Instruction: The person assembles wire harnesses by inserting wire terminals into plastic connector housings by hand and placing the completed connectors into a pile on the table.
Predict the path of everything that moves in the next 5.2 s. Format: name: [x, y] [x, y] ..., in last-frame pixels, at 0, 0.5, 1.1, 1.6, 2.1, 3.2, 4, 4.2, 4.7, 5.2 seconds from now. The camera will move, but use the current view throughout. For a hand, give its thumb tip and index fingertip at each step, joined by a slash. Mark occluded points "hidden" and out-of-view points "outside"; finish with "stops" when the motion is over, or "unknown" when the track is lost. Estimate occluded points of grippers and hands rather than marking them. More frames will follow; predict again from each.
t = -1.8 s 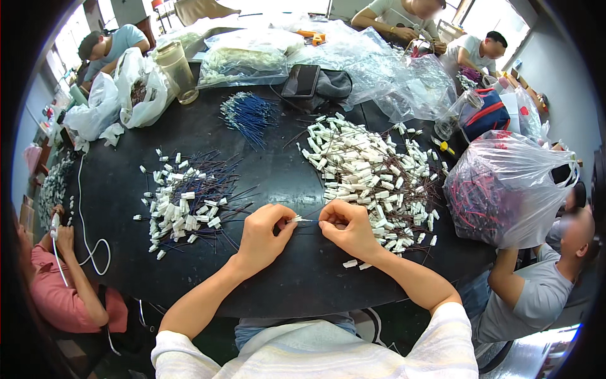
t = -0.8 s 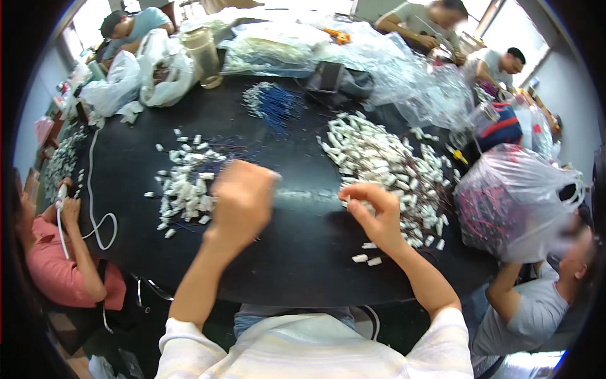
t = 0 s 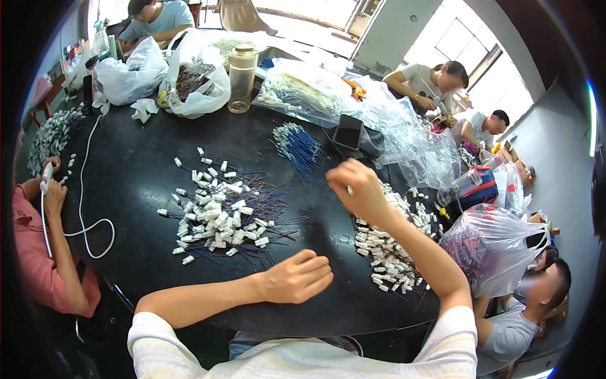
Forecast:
bundle of blue wires: [298, 148] [289, 145] [293, 142] [293, 139] [299, 132] [361, 204] [328, 204] [325, 203] [317, 215] [336, 206]
left hand: [320, 281]/[327, 273] [315, 293]/[321, 282] [316, 291]/[322, 283] [315, 290]/[323, 281] [316, 289]/[323, 281] [336, 199]/[348, 196] [315, 196]/[334, 193] [314, 197]/[329, 193] [311, 208]/[328, 206] [320, 216]/[343, 213]
right hand: [332, 189]/[333, 181] [292, 160]/[298, 153] [295, 156]/[299, 152] [293, 154]/[297, 145] [292, 132]/[300, 140] [357, 193]/[355, 195] [317, 212]/[330, 202] [314, 213]/[324, 193] [310, 226]/[318, 215] [336, 199]/[333, 198]

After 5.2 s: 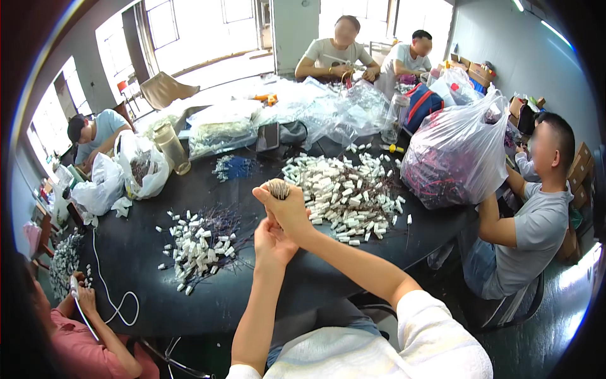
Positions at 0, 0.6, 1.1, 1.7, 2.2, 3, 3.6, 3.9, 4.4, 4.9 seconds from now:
bundle of blue wires: [278, 194] [290, 215] [308, 224] [312, 221] [320, 212] [321, 220] [320, 214] [319, 209] [320, 213] [318, 219]
white connector with wire: hidden hidden hidden [288, 163] [281, 211] [294, 228] [260, 226] hidden hidden hidden
white connector with wire: hidden hidden hidden hidden [286, 188] [286, 188] [286, 188] [286, 188] [284, 218] [286, 224]
left hand: [273, 208]/[289, 197] [271, 212]/[295, 206] [276, 177]/[278, 169] [286, 171]/[288, 168] [279, 213]/[282, 208] [291, 227]/[291, 227] [257, 226]/[254, 227] [269, 200]/[273, 190] [280, 223]/[279, 221] [282, 230]/[283, 223]
right hand: [271, 189]/[271, 190] [275, 214]/[274, 218] [298, 230]/[302, 224] [298, 226]/[304, 225] [305, 221]/[308, 220] [307, 231]/[312, 229] [308, 221]/[306, 225] [307, 217]/[308, 217] [304, 225]/[308, 224] [305, 229]/[308, 227]

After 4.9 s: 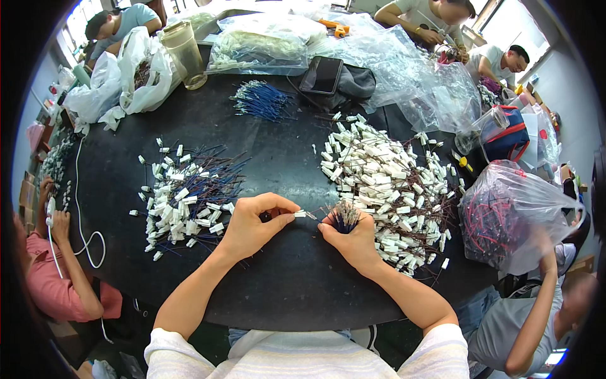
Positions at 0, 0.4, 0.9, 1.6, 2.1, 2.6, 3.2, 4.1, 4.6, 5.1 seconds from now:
white connector with wire: [299, 214] [299, 214] [311, 225] hidden hidden hidden hidden hidden hidden hidden
white connector with wire: hidden hidden hidden [327, 161] [303, 212] [303, 218] [308, 224] [304, 223] [303, 226] [301, 231]
white connector with wire: hidden hidden hidden hidden [326, 177] [326, 177] [326, 177] [293, 209] [298, 218] [307, 225]
left hand: [290, 218]/[295, 208] [291, 217]/[296, 208] [299, 226]/[305, 218] [325, 167]/[327, 162] [301, 213]/[305, 208] [300, 221]/[305, 213] [302, 225]/[306, 217] [294, 214]/[297, 208] [294, 218]/[298, 216] [302, 227]/[304, 224]
right hand: [321, 225]/[327, 224] [321, 226]/[327, 224] [322, 226]/[324, 225] [331, 214]/[333, 216] [325, 220]/[326, 219] [324, 225]/[325, 223] [320, 223]/[321, 222] [321, 223]/[326, 222] [320, 224]/[324, 223] [317, 229]/[321, 225]

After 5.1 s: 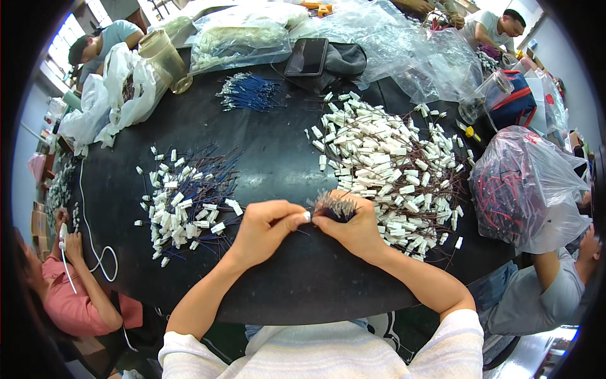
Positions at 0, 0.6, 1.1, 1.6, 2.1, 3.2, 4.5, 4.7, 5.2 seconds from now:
white connector with wire: [301, 223] [299, 229] [304, 228] [305, 226] [309, 234] [307, 238] [306, 243] [305, 236] [306, 235]
white connector with wire: [306, 216] [298, 219] [302, 218] [303, 218] [306, 230] [303, 232] [302, 238] [301, 232] [301, 229]
white connector with wire: [323, 163] [316, 160] [287, 207] [283, 211] [301, 223] [293, 228] [296, 234] [299, 225] [294, 224]
white connector with wire: [319, 145] [319, 145] [319, 145] [319, 145] [319, 145] [292, 207] [300, 224] [303, 216] [303, 215]
white connector with wire: hidden hidden [314, 134] [314, 134] [314, 134] [314, 134] [318, 133] [313, 143] [292, 204]
left hand: [302, 218]/[304, 215] [313, 162]/[306, 156] [299, 211]/[299, 198] [295, 214]/[295, 204] [303, 220]/[306, 217] [296, 208]/[296, 200] [309, 139]/[317, 128] [307, 145]/[310, 136] [290, 205]/[296, 197]

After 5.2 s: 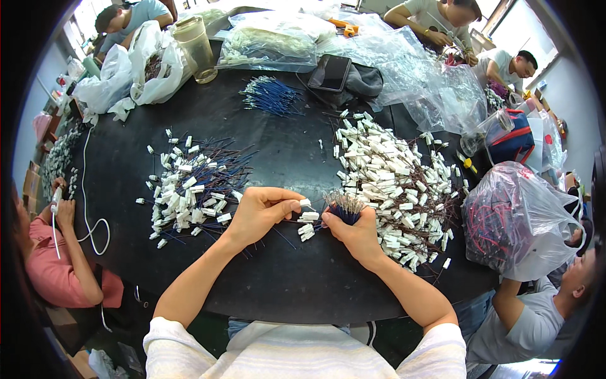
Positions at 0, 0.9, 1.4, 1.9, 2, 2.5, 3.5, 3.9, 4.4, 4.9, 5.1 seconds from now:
bundle of blue wires: [345, 208] [339, 213] [340, 209] [339, 217] [338, 218] [339, 218] [337, 219] [335, 217] [341, 208] [341, 208] [339, 216]
white connector with wire: [308, 236] [310, 244] [306, 238] [312, 253] [312, 254] [313, 254] [316, 257] [315, 256] hidden hidden hidden
white connector with wire: [305, 229] [306, 238] [304, 232] [308, 248] [308, 250] [310, 250] [312, 254] [311, 253] hidden hidden hidden
white connector with wire: [305, 220] [307, 227] [304, 224] [304, 240] [303, 241] [305, 243] [305, 246] [305, 245] hidden hidden hidden
white connector with wire: [310, 216] [307, 224] [307, 220] [306, 234] [305, 236] [306, 236] [306, 239] [305, 238] hidden hidden hidden
white connector with wire: [304, 203] [312, 216] [310, 211] [303, 227] [302, 228] [303, 228] [303, 231] [305, 230] hidden hidden hidden
white connector with wire: [336, 151] [336, 151] [331, 156] [296, 205] [298, 207] [302, 211] [309, 220] [310, 219] hidden hidden hidden
left hand: [298, 205]/[303, 199] [304, 217]/[309, 210] [323, 154]/[328, 149] [298, 209]/[298, 199] [297, 211]/[301, 202] unknown
right hand: [325, 216]/[326, 212] [322, 221]/[323, 218] [324, 216]/[323, 217] [321, 224]/[322, 224] [320, 225]/[322, 228] [321, 226]/[323, 228] [319, 226]/[320, 229] [318, 225]/[318, 227] [324, 209]/[319, 215] stops

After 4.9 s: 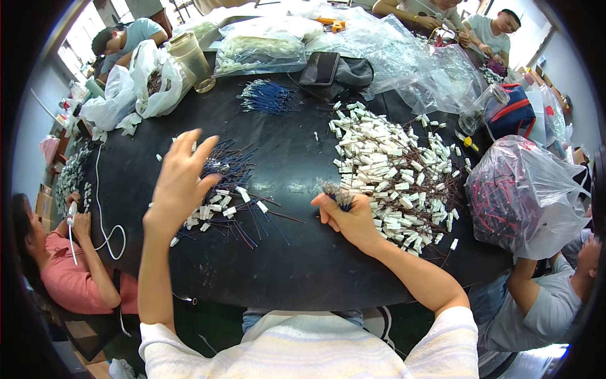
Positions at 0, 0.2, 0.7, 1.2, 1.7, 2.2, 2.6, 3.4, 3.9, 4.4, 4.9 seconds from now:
bundle of blue wires: [338, 196] [337, 204] [348, 194] [350, 201] [338, 199] [342, 203] [341, 205] [339, 203] [348, 192] [345, 194] [341, 200]
white connector with wire: hidden [331, 128] [303, 184] [312, 209] [293, 193] [294, 196] [296, 198] [303, 205] [306, 197] [305, 200] [304, 209]
white connector with wire: hidden hidden hidden hidden [341, 164] [341, 164] [341, 164] [341, 164] [309, 162] [294, 193] [305, 205]
left hand: [205, 171]/[212, 138] [312, 140]/[323, 126] [303, 186]/[306, 179] [311, 209]/[309, 208] [290, 195]/[292, 194] unknown
right hand: [322, 197]/[317, 205] [320, 206]/[318, 205] [326, 201]/[328, 203] [321, 206]/[320, 203] [323, 204]/[326, 208] [320, 209]/[323, 211] [320, 210]/[324, 212] [317, 209]/[319, 207] [325, 202]/[328, 201] [324, 202]/[327, 202] [322, 209]/[323, 207]

